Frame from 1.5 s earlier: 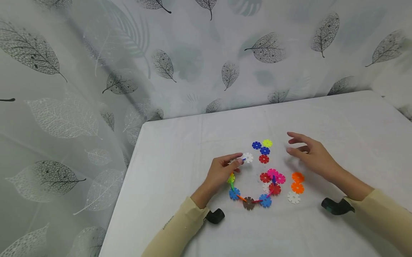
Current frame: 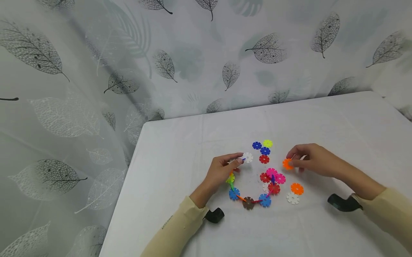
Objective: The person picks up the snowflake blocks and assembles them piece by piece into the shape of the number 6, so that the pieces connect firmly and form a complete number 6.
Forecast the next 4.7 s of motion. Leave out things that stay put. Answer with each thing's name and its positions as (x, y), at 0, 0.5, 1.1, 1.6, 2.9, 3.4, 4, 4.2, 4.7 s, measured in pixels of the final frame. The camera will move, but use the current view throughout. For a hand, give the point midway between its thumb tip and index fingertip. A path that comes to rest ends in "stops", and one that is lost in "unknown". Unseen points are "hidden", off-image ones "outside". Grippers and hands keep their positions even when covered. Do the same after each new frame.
orange snowflake block: (288, 164) (262, 163) (262, 162) (261, 162) (259, 162) (257, 163) stops
left hand: (244, 157) (247, 157) (248, 158) (249, 159) (247, 160) (246, 160) (248, 163) (249, 163) (253, 164)
right hand: (289, 163) (266, 160) (265, 159) (263, 163) (275, 168) (273, 176) (268, 171) stops

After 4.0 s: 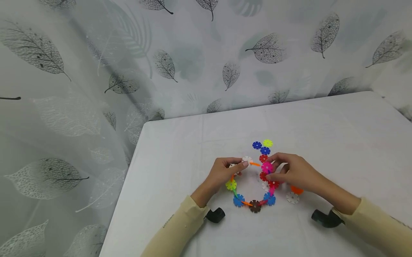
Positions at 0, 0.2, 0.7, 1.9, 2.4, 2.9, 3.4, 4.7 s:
multicolored snowflake block ring: (252, 184) (252, 184) (252, 185) (251, 184) (251, 185) (252, 184) (250, 179) (242, 187)
left hand: (248, 162) (249, 162) (253, 164) (254, 164) (254, 165) (244, 156) (238, 176) (233, 173)

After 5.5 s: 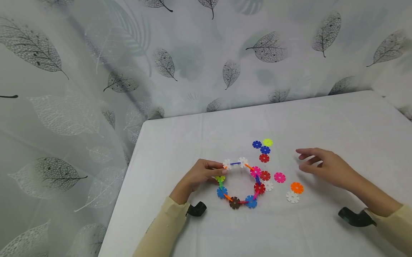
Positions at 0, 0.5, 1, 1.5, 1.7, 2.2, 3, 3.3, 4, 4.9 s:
orange snowflake block: (248, 166) (249, 166) (250, 167) (251, 167) (252, 167) (253, 168) (254, 168) (254, 169) (255, 170) (256, 172)
orange snowflake block: (297, 188) (297, 188) (296, 187) (271, 160) (260, 156) (248, 153) (240, 157) (239, 159) (240, 158) (242, 161)
left hand: (228, 170) (229, 170) (229, 169) (231, 165) (232, 163) (232, 164) (233, 164) (233, 164) (234, 165) (236, 167)
right hand: (298, 160) (298, 185) (296, 186) (272, 160) (262, 155) (250, 152) (242, 156) (242, 157) (243, 157) (244, 161)

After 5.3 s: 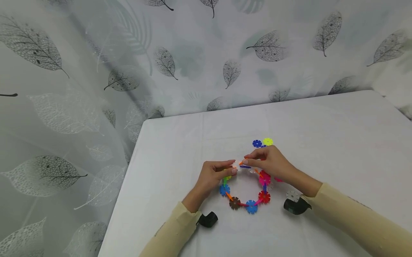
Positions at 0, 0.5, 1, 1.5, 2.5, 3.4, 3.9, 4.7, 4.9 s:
pink snowflake block: (279, 180) (279, 180) (279, 180) (279, 180) (271, 167) (249, 153) stops
right hand: (246, 162) (257, 144) (278, 137) (282, 171) (274, 167) (254, 154) stops

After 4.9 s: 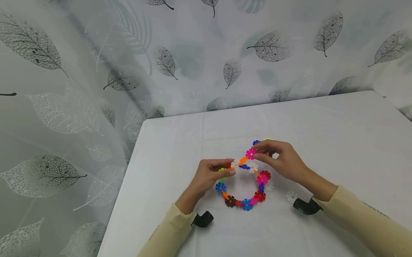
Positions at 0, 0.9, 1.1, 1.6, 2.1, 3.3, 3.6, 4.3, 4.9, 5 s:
pink snowflake block: (251, 154) (248, 156) (247, 155) (247, 155) (244, 156) (238, 157) stops
white snowflake block: (292, 196) (292, 196) (292, 196) (292, 196) (292, 196) (292, 196) (292, 196) (292, 196) (286, 190) (284, 185)
right hand: (255, 154) (252, 156) (251, 156) (251, 155) (250, 152) (288, 171) (294, 189) (292, 197) (286, 187) (284, 181)

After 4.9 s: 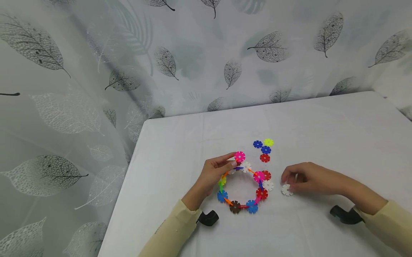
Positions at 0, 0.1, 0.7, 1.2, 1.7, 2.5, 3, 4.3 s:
white snowflake block: (286, 190) (285, 185) (270, 165) (258, 155) (254, 153) (255, 153) (251, 154) (249, 158)
right hand: (287, 187) (284, 182) (270, 162) (262, 152) (258, 150) (256, 150) stops

